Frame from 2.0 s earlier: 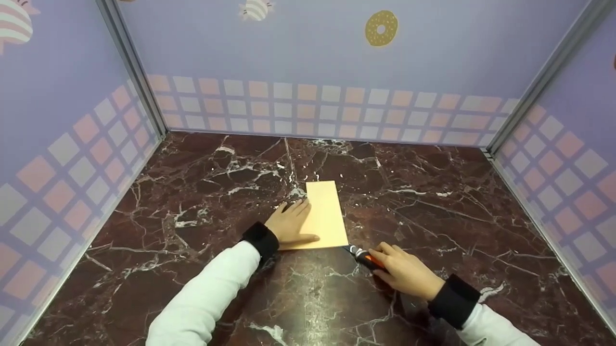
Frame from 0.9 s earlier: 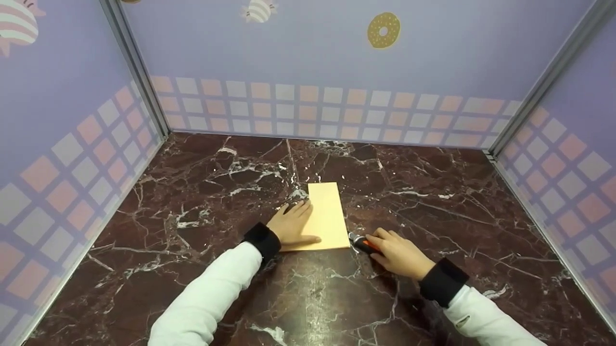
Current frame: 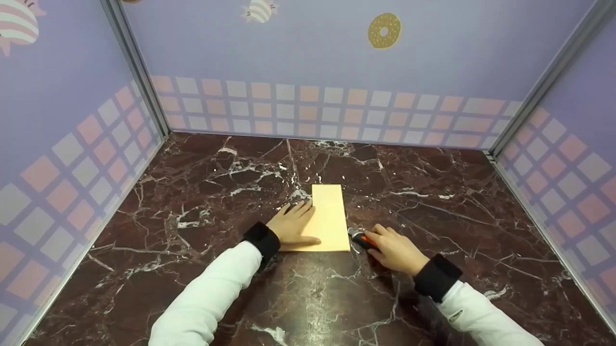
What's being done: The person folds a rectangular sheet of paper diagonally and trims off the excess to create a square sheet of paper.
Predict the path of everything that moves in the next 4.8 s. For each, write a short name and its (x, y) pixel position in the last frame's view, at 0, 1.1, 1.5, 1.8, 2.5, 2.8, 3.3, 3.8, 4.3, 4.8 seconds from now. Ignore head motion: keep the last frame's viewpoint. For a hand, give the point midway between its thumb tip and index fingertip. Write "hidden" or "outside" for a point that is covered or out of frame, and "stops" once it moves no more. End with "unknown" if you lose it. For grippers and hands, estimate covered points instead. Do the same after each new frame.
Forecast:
black and orange utility knife: (372, 243) (369, 239) (368, 232) (366, 226) (366, 222) (365, 217) (363, 212) (363, 206) (362, 203) (367, 206)
right hand: (363, 239) (362, 234) (362, 227) (360, 220) (361, 218) (360, 214) (359, 209) (359, 204) (359, 201) (364, 205)

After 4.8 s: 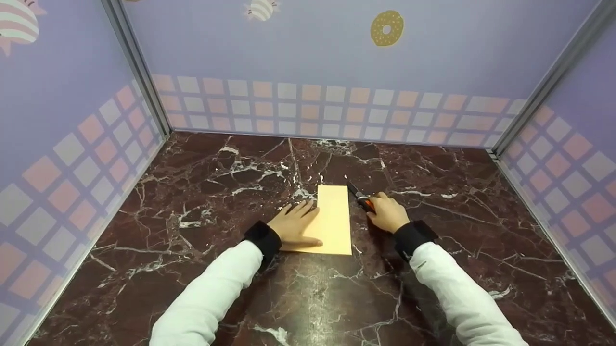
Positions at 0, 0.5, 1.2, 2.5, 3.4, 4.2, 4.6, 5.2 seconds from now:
black and orange utility knife: (370, 206) (390, 219) (437, 229) stops
narrow yellow paper strip: (334, 219) (334, 219) (334, 219) (334, 219) hidden (351, 217) (376, 221) (393, 223)
right hand: (366, 205) (384, 218) (429, 231) (350, 216) unknown

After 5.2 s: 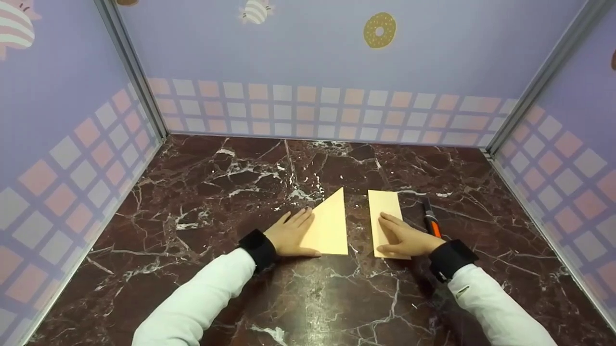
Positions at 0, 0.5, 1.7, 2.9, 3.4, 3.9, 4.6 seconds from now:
yellow paper sheet with diagonal fold: (324, 230) (324, 230) (318, 227) (318, 222) (316, 201) (316, 207) (316, 224)

